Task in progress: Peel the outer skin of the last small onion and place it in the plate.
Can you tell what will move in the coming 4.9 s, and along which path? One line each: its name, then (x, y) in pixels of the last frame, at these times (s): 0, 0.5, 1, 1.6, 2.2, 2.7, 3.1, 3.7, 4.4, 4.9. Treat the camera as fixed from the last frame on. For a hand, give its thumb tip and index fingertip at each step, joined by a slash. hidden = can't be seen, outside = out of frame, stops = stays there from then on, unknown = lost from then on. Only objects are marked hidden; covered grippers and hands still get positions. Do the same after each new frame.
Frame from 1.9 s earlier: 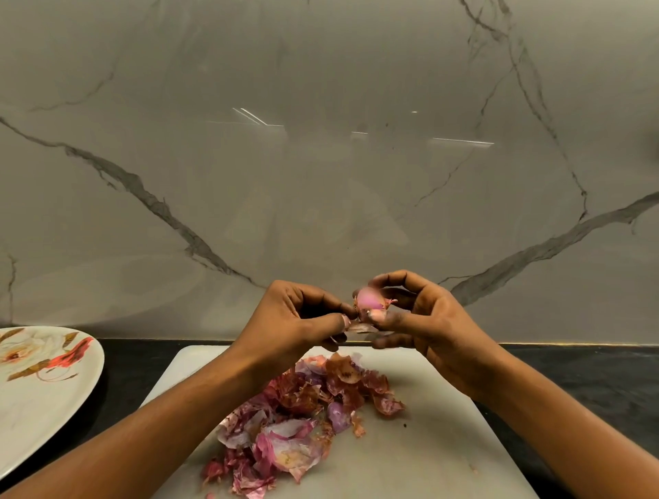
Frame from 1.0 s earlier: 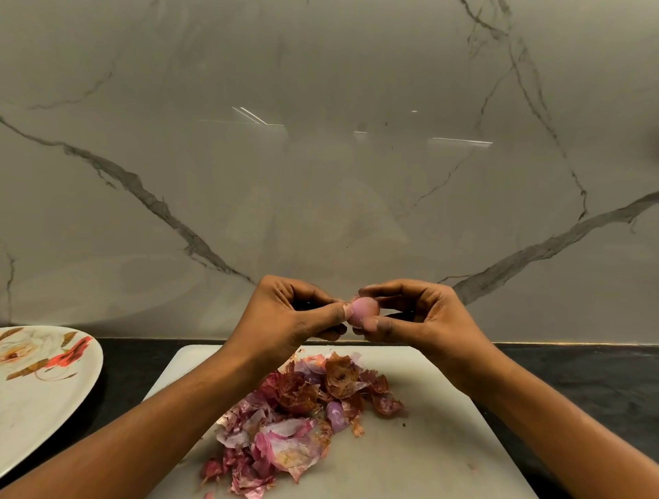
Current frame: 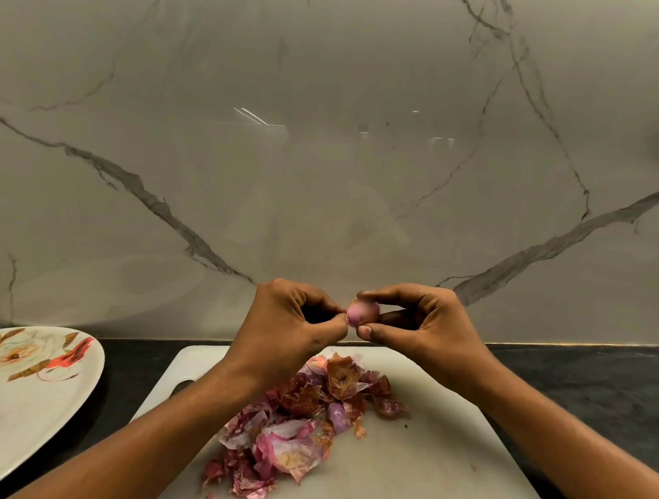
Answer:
small purple onion: (362, 313) (365, 306) (372, 300) (366, 312) (366, 312) (369, 310) (367, 316) stops
left hand: (347, 318)/(350, 320) (338, 310)/(338, 315) (338, 321)/(341, 317) (353, 312)/(352, 302) (348, 308)/(350, 304) (348, 315)/(353, 305) (348, 317)/(352, 314) (347, 318)/(352, 310) (342, 316)/(342, 315) (349, 310)/(356, 295)
right hand: (368, 336)/(363, 297) (370, 328)/(369, 292) (378, 316)/(376, 287) (373, 334)/(367, 298) (375, 336)/(370, 298) (376, 334)/(371, 296) (374, 339)/(368, 300) (373, 338)/(367, 299) (372, 343)/(365, 303) (372, 338)/(370, 300)

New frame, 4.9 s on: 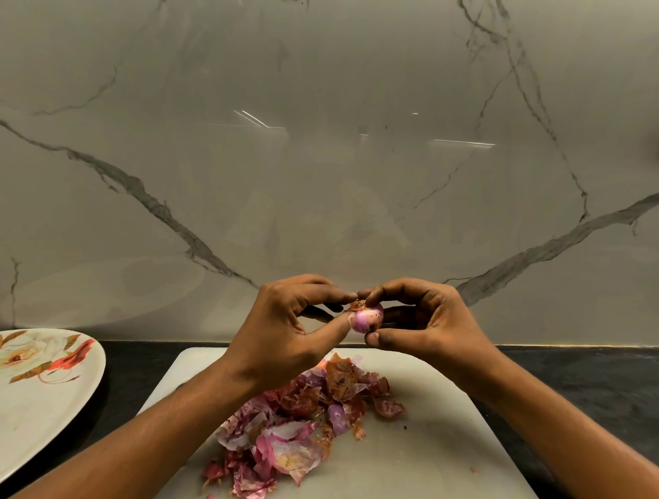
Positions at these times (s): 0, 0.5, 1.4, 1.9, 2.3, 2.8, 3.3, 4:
small purple onion: (366, 317) (368, 324) (373, 309) (372, 311) (372, 305) (363, 319) stops
left hand: (348, 313)/(356, 297) (350, 315)/(355, 311) (345, 313)/(346, 313) (352, 327)/(345, 329) (353, 318)/(355, 315) (351, 312)/(348, 309) (344, 312)/(346, 314) (360, 321)/(348, 324)
right hand: (372, 340)/(369, 302) (368, 342)/(370, 310) (376, 325)/(368, 287) (372, 330)/(365, 292) (383, 299)/(366, 297) (374, 320)/(355, 304) (372, 331)/(358, 300) (366, 335)/(355, 301)

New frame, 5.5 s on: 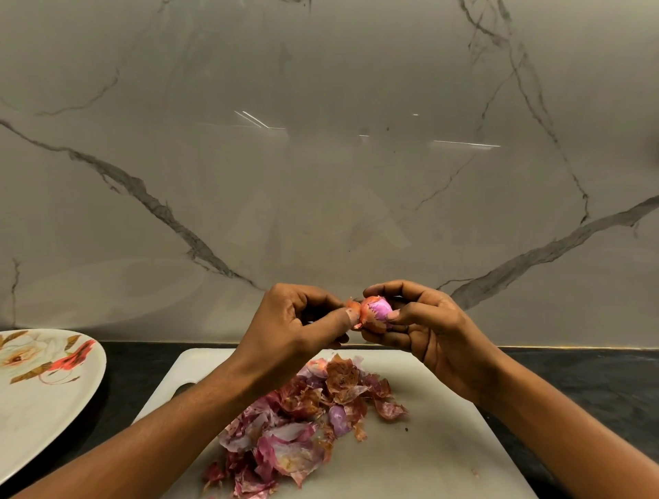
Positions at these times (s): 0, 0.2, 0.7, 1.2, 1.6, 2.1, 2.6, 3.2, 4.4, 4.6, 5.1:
small purple onion: (376, 312) (371, 316) (378, 314) (376, 313) (373, 319) (373, 322) (367, 324) (366, 327) (392, 299) (383, 308) (372, 318)
left hand: (351, 311)/(354, 315) (352, 318)/(355, 315) (337, 305)/(338, 312) (343, 334)/(348, 311) (338, 317)/(350, 324) (356, 321)/(356, 316) (347, 319)/(347, 324) (356, 323)/(355, 326) (333, 313)/(334, 318) (331, 317)/(341, 312) (349, 311)/(353, 309)
right hand: (389, 319)/(367, 297) (372, 321)/(361, 298) (383, 319)/(364, 297) (378, 309)/(365, 294) (371, 333)/(362, 305) (367, 349)/(360, 309) (363, 343)/(356, 309) (362, 351)/(355, 307) (399, 304)/(377, 287) (372, 313)/(366, 291) (371, 335)/(361, 303)

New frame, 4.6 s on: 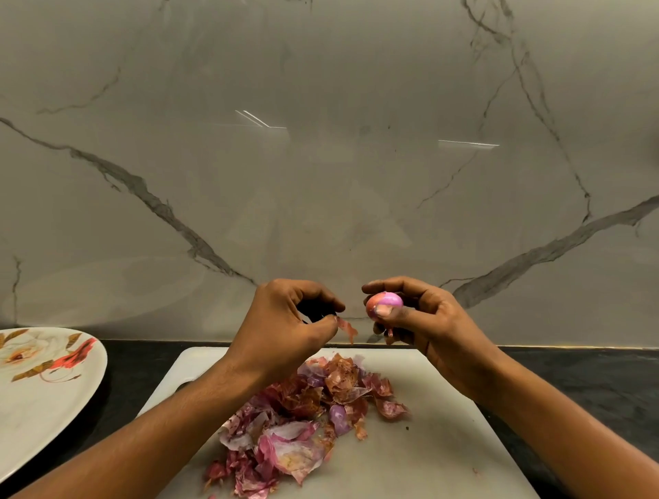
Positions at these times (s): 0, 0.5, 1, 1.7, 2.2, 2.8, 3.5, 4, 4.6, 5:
small purple onion: (384, 307) (373, 317) (369, 318) (366, 326) (366, 328) (371, 321) (375, 318) (384, 306) (373, 309) (372, 320)
left hand: (332, 316)/(342, 311) (349, 310)/(354, 307) (359, 321)/(354, 318) (354, 328)/(353, 333) (369, 327)/(352, 330) (351, 319)/(354, 310) (333, 300)/(337, 302) (323, 291)/(328, 292) (339, 308)/(344, 317) (350, 315)/(352, 320)
right hand: (373, 312)/(367, 290) (371, 334)/(362, 302) (365, 345)/(361, 302) (363, 344)/(356, 304) (364, 349)/(357, 309) (367, 343)/(362, 302) (372, 343)/(373, 302) (388, 326)/(381, 295) (380, 334)/(368, 291) (372, 334)/(365, 304)

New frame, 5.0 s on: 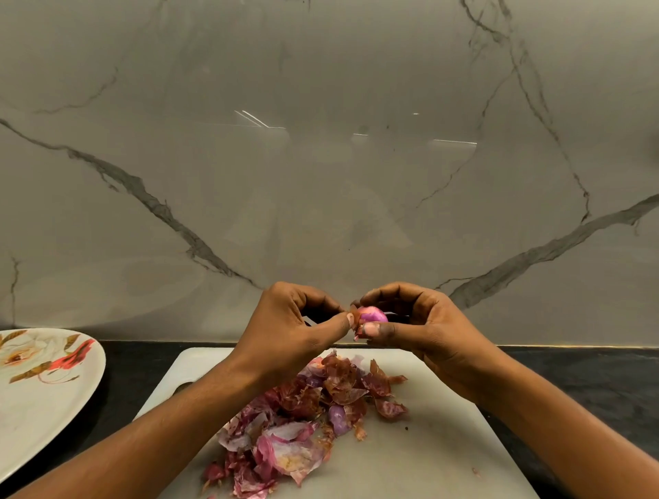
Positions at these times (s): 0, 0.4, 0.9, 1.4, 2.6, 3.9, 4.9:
small purple onion: (371, 320) (376, 314) (384, 307) (374, 313) (368, 315) (371, 310) (378, 311)
left hand: (349, 315)/(351, 320) (334, 300)/(332, 309) (323, 289)/(320, 298) (348, 338)/(344, 328) (344, 312)/(351, 317) (343, 314)/(352, 305) (330, 297)/(335, 298)
right hand: (371, 334)/(364, 304) (381, 320)/(365, 299) (400, 305)/(376, 290) (372, 337)/(365, 293) (373, 340)/(362, 295) (380, 335)/(368, 288) (385, 322)/(365, 291)

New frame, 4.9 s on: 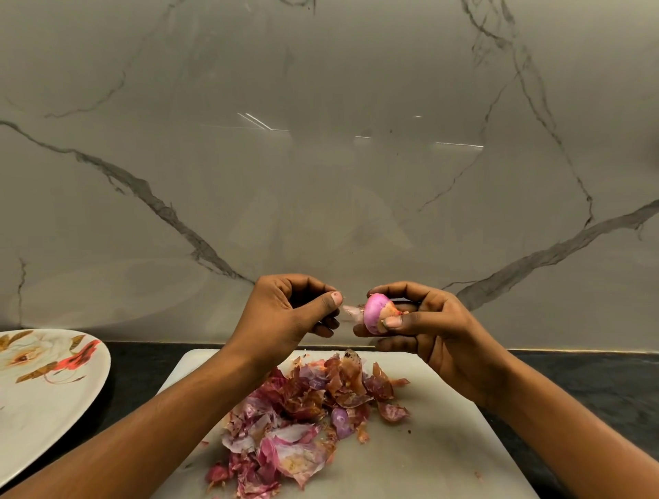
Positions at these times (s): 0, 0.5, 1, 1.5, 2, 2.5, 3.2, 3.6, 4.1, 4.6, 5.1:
small purple onion: (381, 314) (382, 309) (381, 310) (382, 313) (373, 325) (373, 323) (372, 319) (376, 315) (373, 317) (370, 323) (376, 318)
left hand: (334, 300)/(338, 301) (355, 320)/(358, 317) (343, 308)/(342, 304) (357, 318)/(352, 323) (350, 321)/(349, 325) (350, 322)/(351, 324) (339, 317)/(341, 324) (352, 305)/(354, 312) (353, 323)/(354, 319) (349, 329)/(352, 330) (343, 320)/(345, 323)
right hand: (388, 325)/(368, 294) (379, 329)/(370, 290) (383, 330)/(370, 293) (378, 346)/(366, 295) (370, 353)/(358, 304) (370, 351)/(360, 301) (367, 350)/(362, 297) (371, 348)/(366, 297) (369, 348)/(363, 299) (367, 346)/(361, 296) (368, 349)/(365, 304)

